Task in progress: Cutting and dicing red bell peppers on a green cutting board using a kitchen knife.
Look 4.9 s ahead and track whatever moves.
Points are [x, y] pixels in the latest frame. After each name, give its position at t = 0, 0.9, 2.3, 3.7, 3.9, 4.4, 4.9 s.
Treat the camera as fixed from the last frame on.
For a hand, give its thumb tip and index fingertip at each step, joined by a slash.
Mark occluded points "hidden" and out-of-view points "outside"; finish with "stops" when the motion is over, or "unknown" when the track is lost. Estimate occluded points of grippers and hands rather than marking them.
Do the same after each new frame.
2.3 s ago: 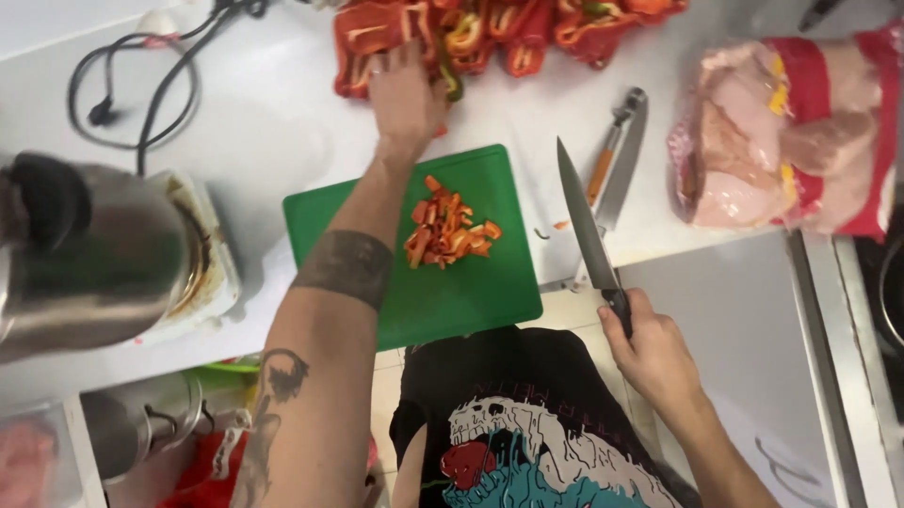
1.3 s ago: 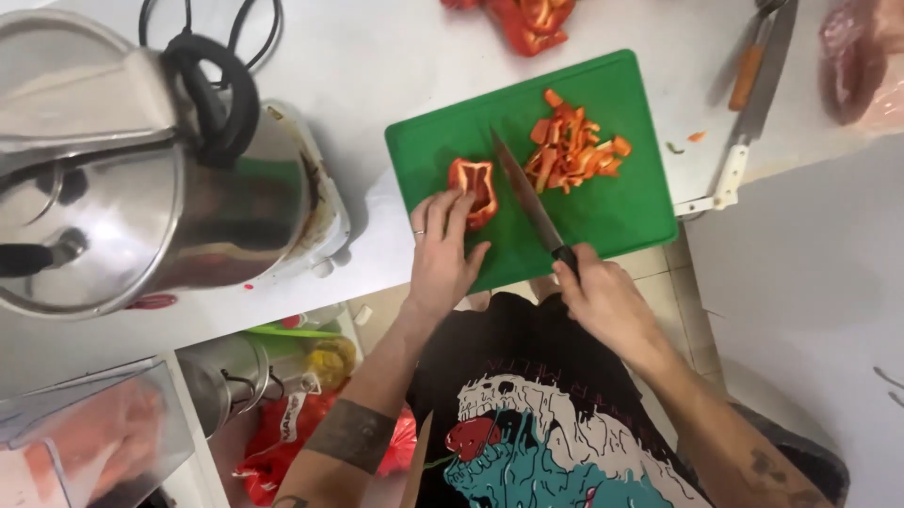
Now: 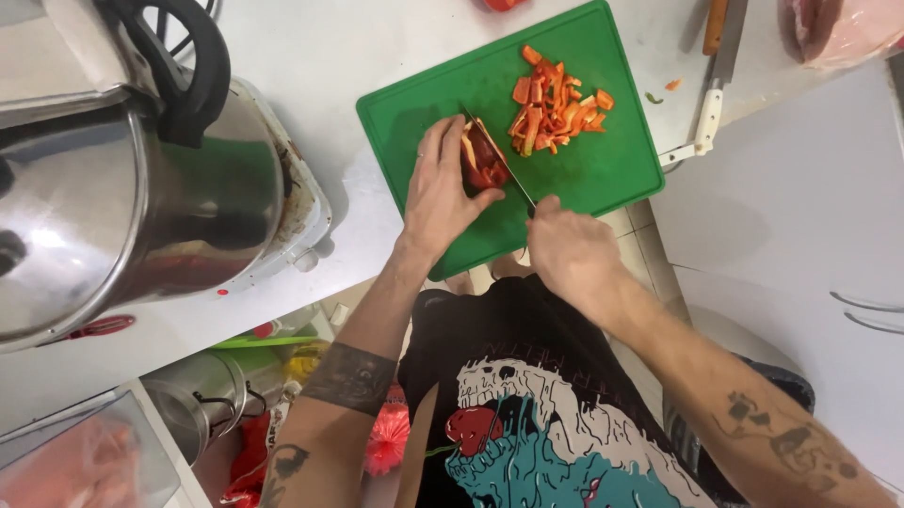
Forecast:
black-handled kitchen knife: [514, 183] [535, 227] [517, 233] [500, 220] [519, 258] [517, 241] [490, 215]
red bell pepper piece: [483, 157] [493, 178] [471, 181] [457, 186] [457, 186] [454, 196] [458, 195]
left hand: [502, 201]/[463, 118] [506, 223]/[473, 140] [485, 223]/[447, 145] [476, 225]/[432, 150] [475, 225]/[428, 153] [474, 238]/[429, 164] [482, 237]/[431, 167]
right hand: [532, 228]/[553, 222] [554, 283]/[581, 288] [546, 287]/[569, 297] [520, 265]/[546, 264] [555, 322]/[581, 328] [540, 291]/[569, 304] [513, 257]/[539, 261]

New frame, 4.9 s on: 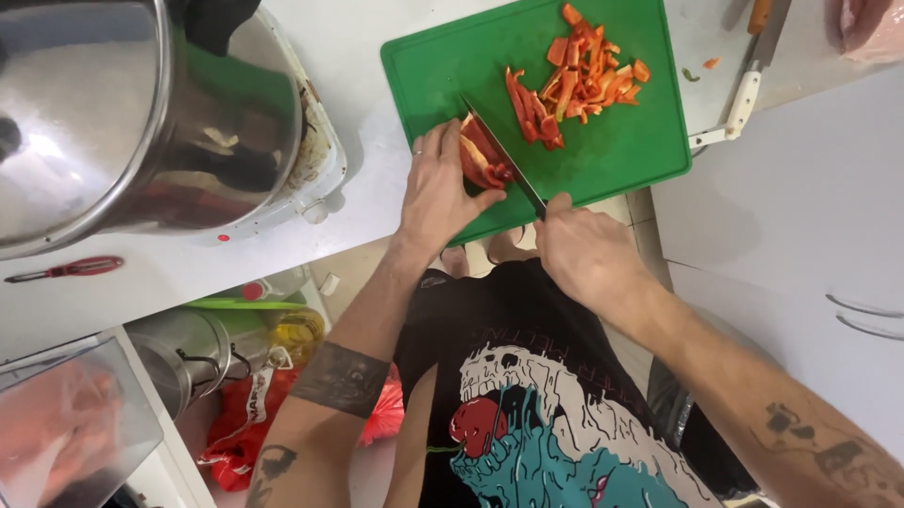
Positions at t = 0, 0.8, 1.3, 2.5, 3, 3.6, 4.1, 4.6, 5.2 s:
black-handled kitchen knife: [517, 178] [556, 225] [509, 176] [512, 197] [494, 167] [547, 256] [541, 236] [504, 192] [498, 189]
red bell pepper piece: [483, 155] [472, 157] [472, 156] [469, 162] [469, 156] [470, 164] stops
left hand: [503, 202]/[458, 122] [486, 204]/[450, 125] [487, 201]/[447, 125] [461, 194]/[460, 155] [474, 181]/[463, 154] [477, 185]/[458, 153] [478, 187]/[458, 153] [474, 188]/[455, 156] [475, 179]/[460, 152]
right hand: [538, 223]/[563, 231] [580, 285]/[605, 299] [523, 221]/[552, 228] [533, 251]/[561, 262] [522, 222]/[543, 213] [574, 315]/[604, 323] [572, 299]/[605, 308] [529, 245]/[559, 248] [528, 240]/[549, 243]

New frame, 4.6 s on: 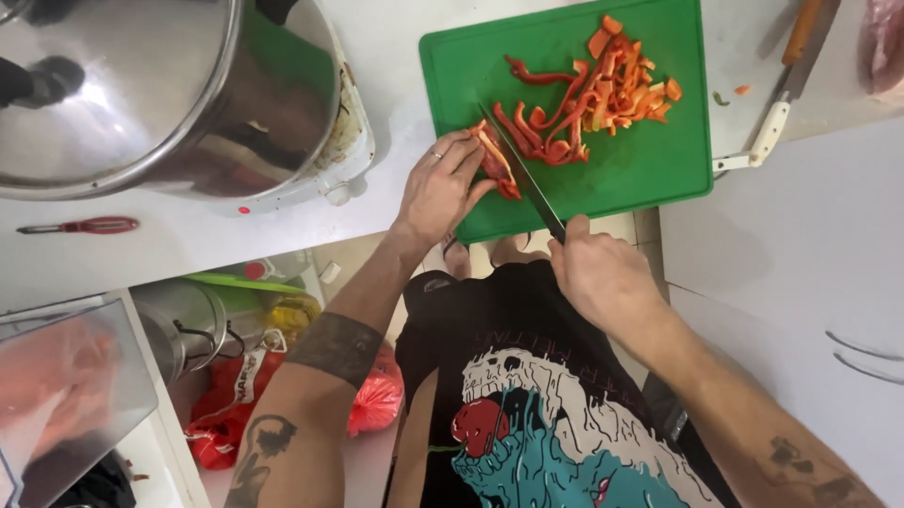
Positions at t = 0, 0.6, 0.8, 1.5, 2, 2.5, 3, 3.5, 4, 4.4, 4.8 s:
black-handled kitchen knife: [531, 189] [524, 186] [522, 180] [576, 264] [659, 170] [724, 74] [694, 58] [697, 57] [526, 31] outside outside
red bell pepper piece: [496, 161] [500, 158] [501, 159] [501, 157] [527, 144] [560, 112] [540, 135] [553, 125] [532, 119] stops
left hand: [499, 182]/[484, 149] [501, 174]/[490, 144] [502, 170]/[490, 144] [496, 161]/[486, 135] [519, 166]/[509, 138] [571, 114]/[572, 87] [529, 148]/[512, 138] [598, 134]/[542, 101] [596, 140]/[568, 136] [596, 131]/[579, 140] [593, 161]/[571, 151]
right hand: [551, 244]/[579, 251] [549, 240]/[569, 245] [556, 237]/[573, 238] [603, 325]/[628, 338] [673, 241]/[681, 258] [742, 149]/[734, 166] [725, 125]/[721, 137] [723, 122]/[727, 128] [598, 53]/[580, 42] [606, 39]/[609, 17] [633, 63]/[640, 35]

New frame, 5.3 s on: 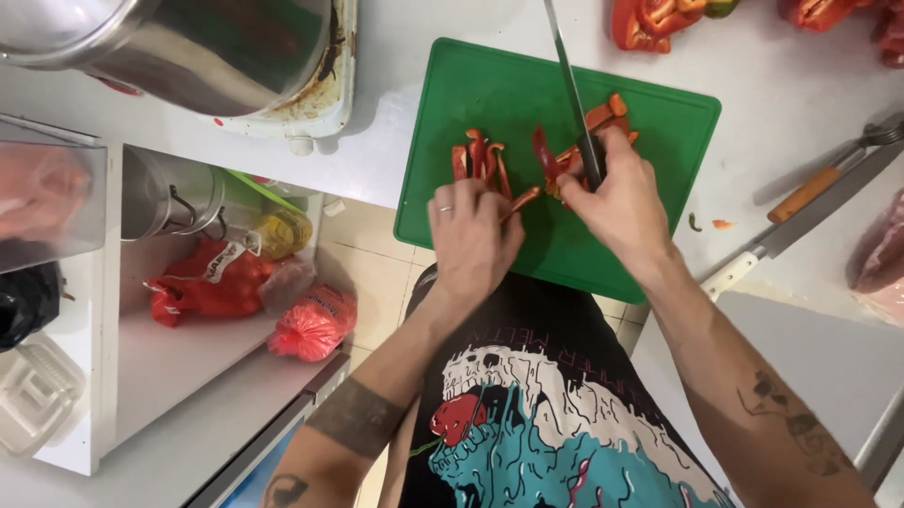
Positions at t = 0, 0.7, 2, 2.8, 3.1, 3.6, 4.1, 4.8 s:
black-handled kitchen knife: [578, 110] [547, 122] [538, 130] [530, 153] [514, 179] [498, 174] stops
left hand: [508, 222]/[500, 215] [482, 213]/[457, 198] [498, 204]/[475, 148] [484, 194]/[477, 146] [482, 188]/[477, 139] [485, 188]/[476, 162] [482, 184]/[468, 165] [476, 182]/[464, 166]
right hand: [561, 182]/[577, 159] [531, 205]/[549, 184] [519, 192]/[515, 184] [532, 215]/[544, 226] [522, 238]/[545, 246] [499, 237]/[525, 249] [490, 237]/[520, 244] [495, 223]/[523, 229]

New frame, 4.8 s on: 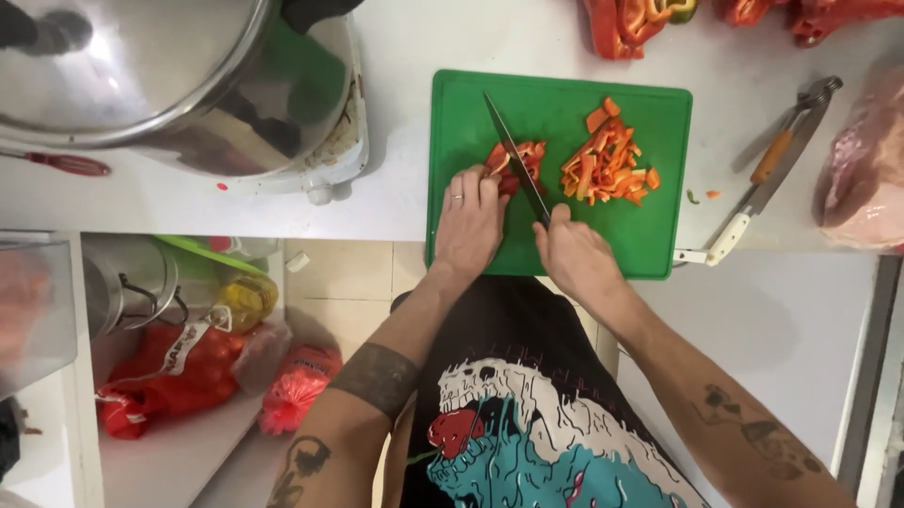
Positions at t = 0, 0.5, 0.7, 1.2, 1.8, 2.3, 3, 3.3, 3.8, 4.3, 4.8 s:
black-handled kitchen knife: [524, 178] [539, 204] [538, 199] [514, 201] [511, 200] [511, 204] [548, 228] [577, 227] [680, 168] [677, 164] [743, 151]
red bell pepper piece: [513, 165] [516, 167] [512, 171] [498, 184] [500, 183] [502, 181] [506, 172] [511, 171] [576, 138] [576, 152] [558, 170]
left hand: [507, 194]/[493, 180] [509, 195]/[493, 172] [513, 207]/[488, 165] [498, 222]/[480, 178] [494, 214]/[484, 185] [491, 211]/[483, 185] [500, 209]/[491, 185] [516, 213]/[494, 160] [601, 164]/[589, 126] [602, 126]/[598, 83] [651, 80]/[670, 35]
right hand: [531, 229]/[554, 230] [547, 258]/[565, 259] [547, 261]/[566, 264] [528, 259]/[549, 261] [524, 254]/[546, 256] [523, 267]/[543, 264] [564, 291]/[582, 285] [595, 286]/[608, 275] [697, 226]/[713, 225] [704, 208]/[713, 202] [762, 204]/[766, 209]

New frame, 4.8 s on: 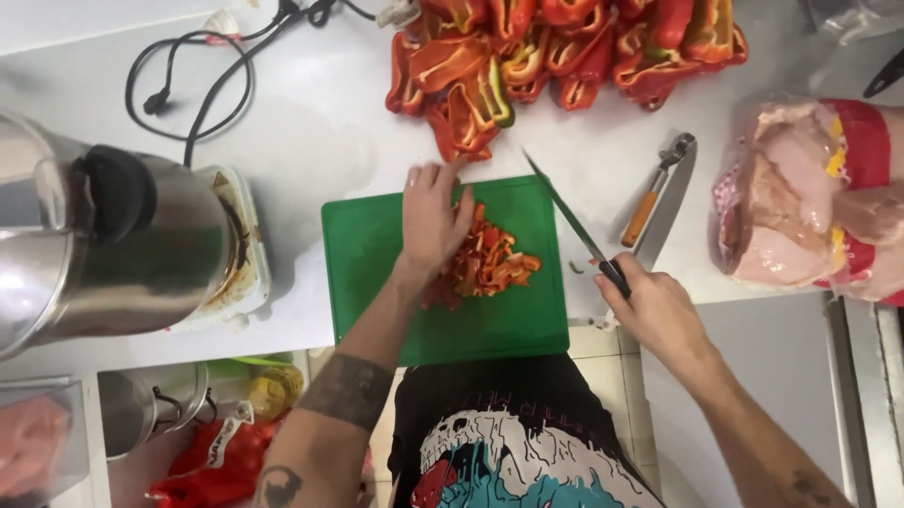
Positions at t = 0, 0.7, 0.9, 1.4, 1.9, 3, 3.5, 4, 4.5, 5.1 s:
black-handled kitchen knife: [578, 230] [647, 263] [595, 261] [384, 315] [388, 306] [389, 327] [389, 390] [373, 330] [369, 317] [365, 381]
orange-red pepper piece with green edge: [484, 96] [465, 115] [374, 221] [339, 288] [349, 297] [370, 297] [348, 289] stops
left hand: [467, 190]/[467, 156] [479, 158]/[462, 154] [395, 265]/[388, 251] [353, 325]/[305, 267] [355, 332]/[329, 262] [382, 333]/[357, 260] [363, 326]/[335, 254] [359, 333]/[329, 259] stops
right hand: [603, 277]/[616, 280] [636, 319]/[639, 335] [591, 319]/[597, 336] [381, 371]/[407, 375] [379, 358]/[403, 365] [381, 379]/[416, 383] [381, 463]/[410, 465] [367, 374]/[392, 379] [367, 374]/[388, 367] [366, 447]/[384, 452]

